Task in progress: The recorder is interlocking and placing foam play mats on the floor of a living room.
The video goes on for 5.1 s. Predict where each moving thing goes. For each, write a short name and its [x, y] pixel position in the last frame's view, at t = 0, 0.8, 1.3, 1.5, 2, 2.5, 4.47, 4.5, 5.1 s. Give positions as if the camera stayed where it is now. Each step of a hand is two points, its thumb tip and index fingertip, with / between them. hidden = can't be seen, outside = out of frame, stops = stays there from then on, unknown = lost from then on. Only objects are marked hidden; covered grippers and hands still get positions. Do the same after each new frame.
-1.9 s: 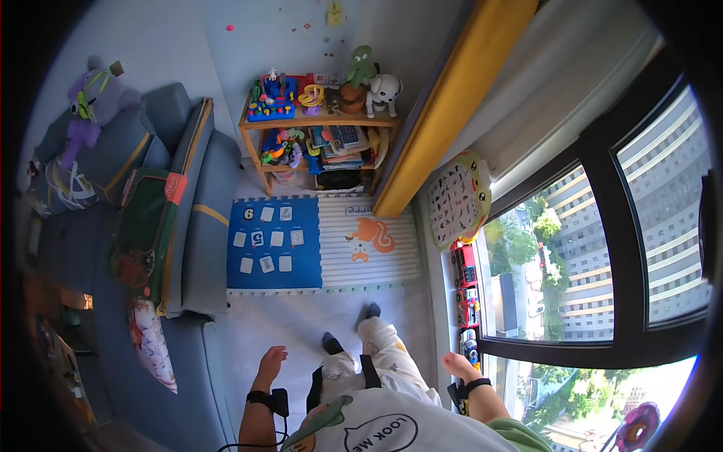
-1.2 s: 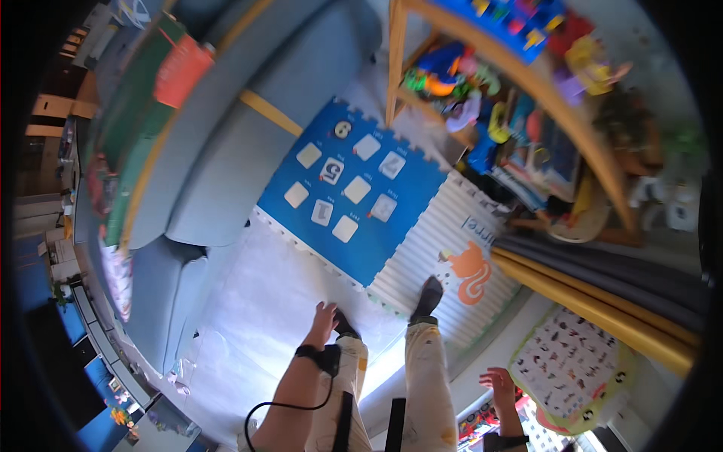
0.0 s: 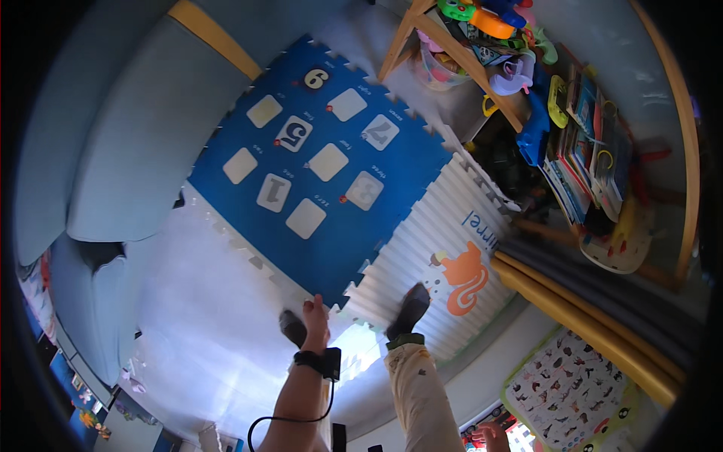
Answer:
blue foam mat with numbers: [320, 162] [265, 290] [231, 404] [231, 415] [227, 446] [214, 451] [281, 405] stops
left hand: [319, 293]/[322, 298] [226, 439]/[233, 438] outside outside outside outside outside stops

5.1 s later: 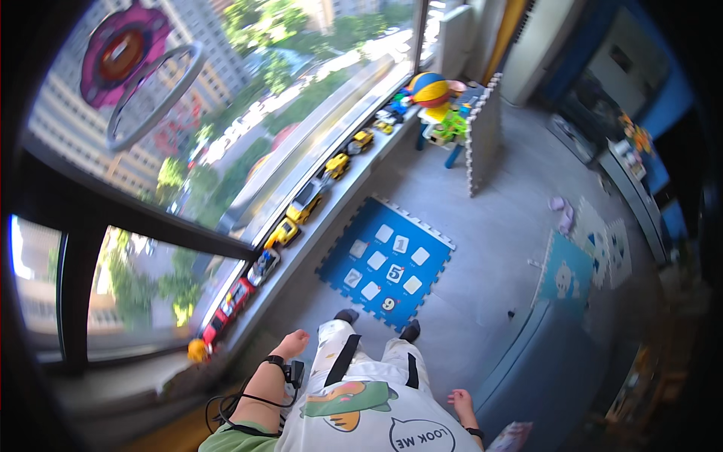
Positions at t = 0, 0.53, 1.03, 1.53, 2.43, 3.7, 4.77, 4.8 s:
left hand: [306, 337]/[307, 335] [328, 394]/[330, 393] [302, 345]/[302, 349] [353, 281]/[352, 286] [491, 201]/[487, 201] [479, 192]/[480, 195] stops
right hand: [453, 389]/[450, 388] [485, 352]/[482, 352] [462, 393]/[460, 392] [424, 406]/[420, 408] [355, 334]/[353, 337] [379, 336]/[379, 332] [417, 329]/[411, 329] [415, 329]/[409, 329]

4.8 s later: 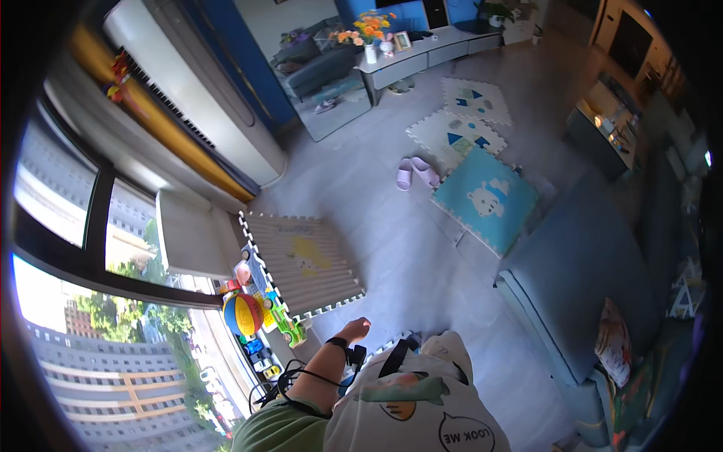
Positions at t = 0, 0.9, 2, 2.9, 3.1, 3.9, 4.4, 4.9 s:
turquoise foam mat with bear: [487, 199] [487, 199] [487, 199] [483, 171] [494, 155] [469, 181] [460, 196] [466, 195]
left hand: [366, 323]/[368, 323] [387, 220]/[388, 223] [347, 184]/[343, 190] [429, 131]/[436, 126] [482, 109]/[495, 99] [501, 125]/[514, 124] [486, 130]/[494, 131] [479, 132]/[490, 129]
right hand: [468, 414]/[465, 416] [507, 298]/[503, 297] [445, 239]/[444, 247] [468, 181]/[470, 183] [474, 169]/[480, 170] [461, 193]/[468, 199] [456, 216]/[462, 228] [470, 206]/[479, 215]

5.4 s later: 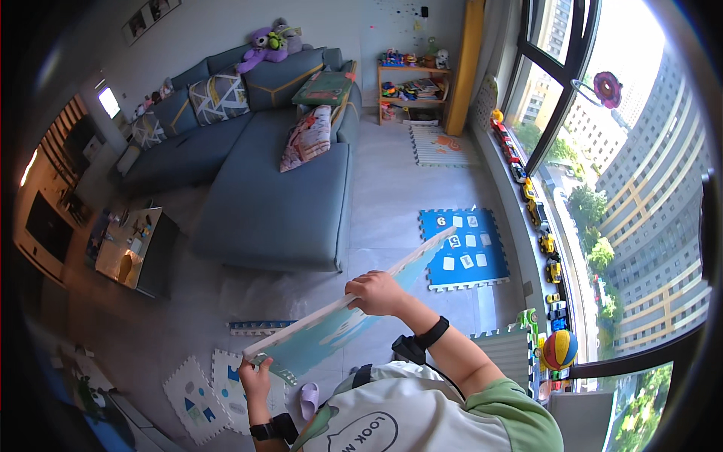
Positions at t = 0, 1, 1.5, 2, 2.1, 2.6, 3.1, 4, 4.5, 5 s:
turquoise foam mat with bear: [339, 322] [361, 297] [355, 298] [358, 301] [361, 299] [368, 256] [303, 175] [294, 237] [276, 228] [261, 229]
left hand: [271, 355]/[260, 346] [282, 326]/[275, 320] [282, 327]/[273, 315] [279, 317]/[271, 297] [300, 320]/[292, 297] [311, 308]/[300, 303] [270, 296]/[264, 290] [260, 317]/[256, 307] [256, 337]/[248, 329] [242, 351]/[234, 336]
right hand: [353, 303]/[353, 290] [389, 242]/[393, 226] [381, 260]/[383, 246] [368, 268]/[367, 256] [367, 275]/[362, 264] [346, 286]/[335, 270] [385, 275]/[371, 276] [408, 233]/[390, 234] [407, 210]/[400, 218] [425, 212]/[407, 214]

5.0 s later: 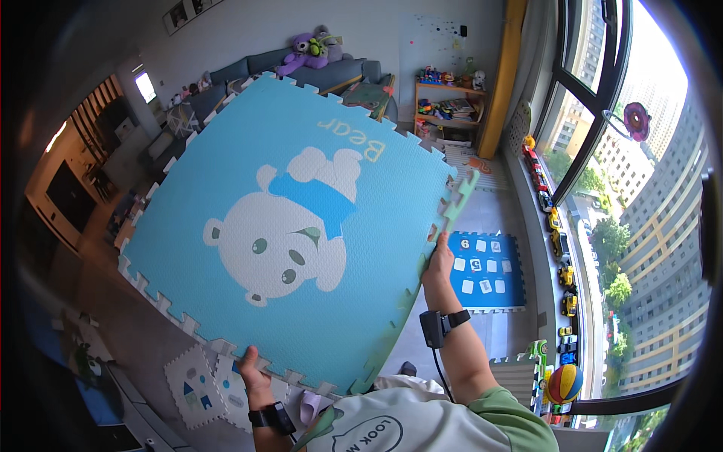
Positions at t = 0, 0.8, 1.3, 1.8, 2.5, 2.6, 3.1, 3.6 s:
turquoise foam mat with bear: [288, 232] [271, 234] [289, 238] [329, 217] [318, 262] [302, 294] [245, 368] [250, 351]
left hand: [253, 346]/[247, 331] [246, 352]/[241, 338] [267, 348]/[266, 342] [284, 331]/[276, 310] [291, 349]/[297, 346] [283, 365]/[287, 366] [281, 386]/[288, 381] [277, 380]/[283, 379]
right hand: [451, 234]/[434, 234] [423, 256]/[404, 261] [421, 272]/[402, 273] [441, 268]/[417, 269] [421, 275]/[415, 275] [426, 292]/[422, 294] [451, 383]/[451, 385] [447, 434]/[446, 435]

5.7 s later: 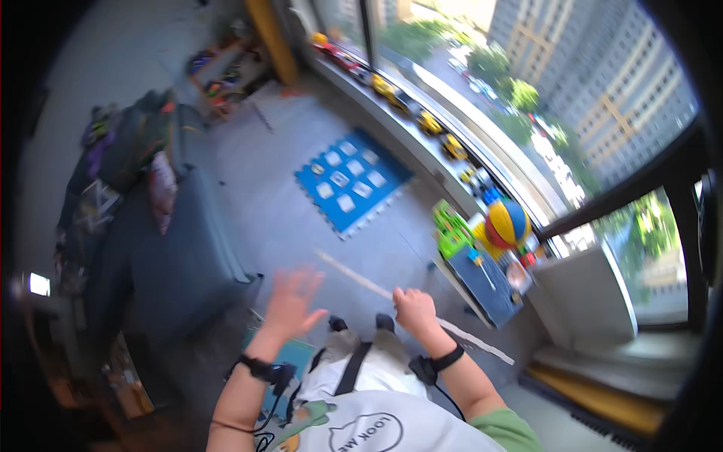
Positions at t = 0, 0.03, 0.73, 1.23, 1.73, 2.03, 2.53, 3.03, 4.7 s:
striped foam mat with yellow squirrel: [407, 307] [402, 309] [220, 241] [206, 148] [205, 109] [211, 94] [216, 83] [215, 85] [220, 74]
left hand: [318, 311]/[316, 276] [328, 309]/[330, 272] [207, 296]/[203, 301] [170, 214]/[171, 213] [172, 165]/[175, 167] [183, 140]/[185, 144] [191, 123]/[193, 126] [191, 126]/[194, 129] [204, 106]/[207, 109]
right hand: [400, 304]/[402, 298] [390, 305]/[391, 298] [296, 212]/[292, 190] [328, 199]/[349, 198] [295, 139]/[299, 141] [291, 117]/[293, 117] [285, 102]/[287, 103] [282, 97]/[286, 99] [267, 103]/[267, 107]

